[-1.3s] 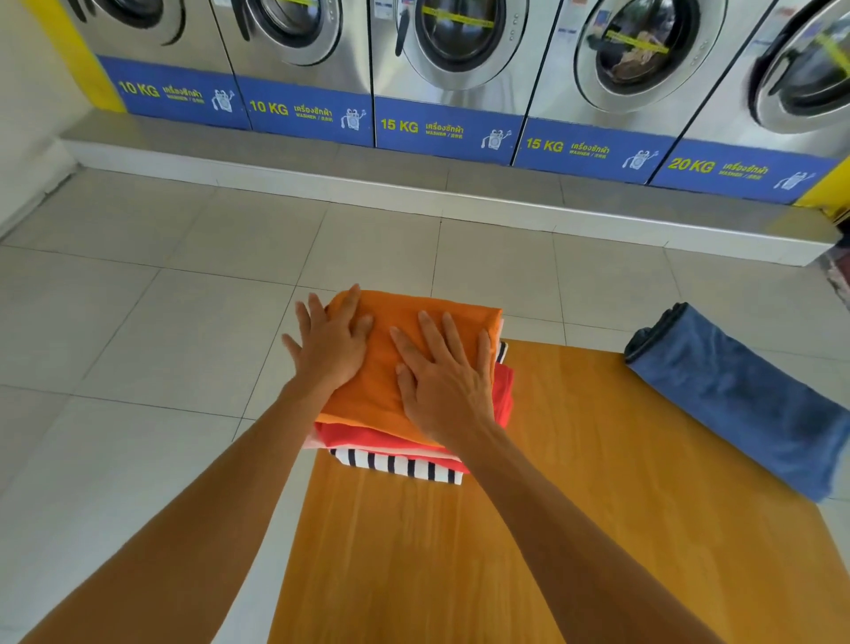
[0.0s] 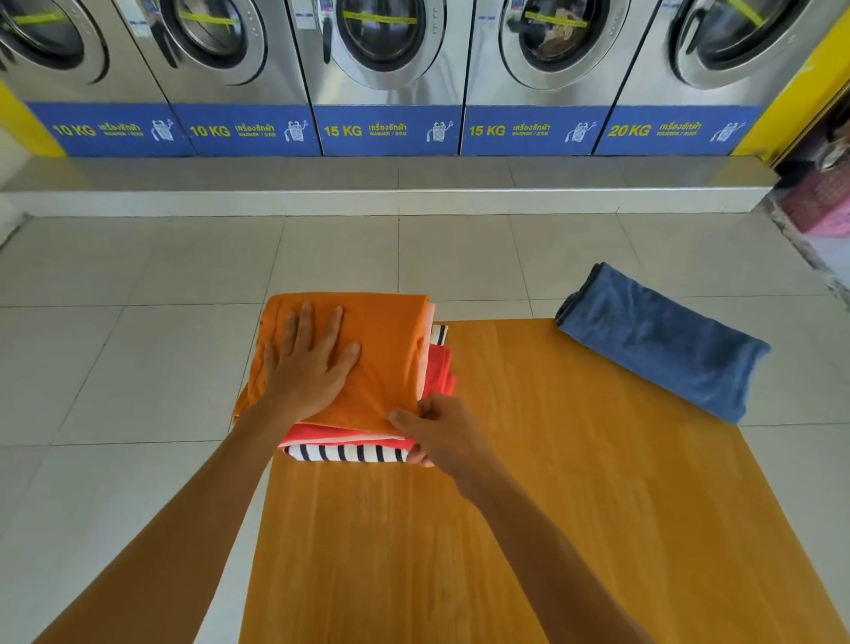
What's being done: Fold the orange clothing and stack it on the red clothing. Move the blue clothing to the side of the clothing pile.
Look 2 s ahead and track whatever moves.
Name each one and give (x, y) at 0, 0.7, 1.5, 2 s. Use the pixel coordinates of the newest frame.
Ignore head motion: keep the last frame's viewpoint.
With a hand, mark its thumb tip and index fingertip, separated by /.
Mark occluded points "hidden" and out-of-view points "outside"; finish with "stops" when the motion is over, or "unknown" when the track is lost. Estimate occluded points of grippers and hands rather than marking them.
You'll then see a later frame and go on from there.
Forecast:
folded blue clothing: (661, 341) (661, 341) (655, 339) (528, 368)
left hand: (356, 347)/(331, 304) (531, 358)/(524, 326) (598, 331)/(572, 315) (476, 413)/(451, 389)
right hand: (392, 416)/(408, 423) (601, 394)/(597, 396) (718, 375)/(722, 370) (594, 375)/(604, 354)

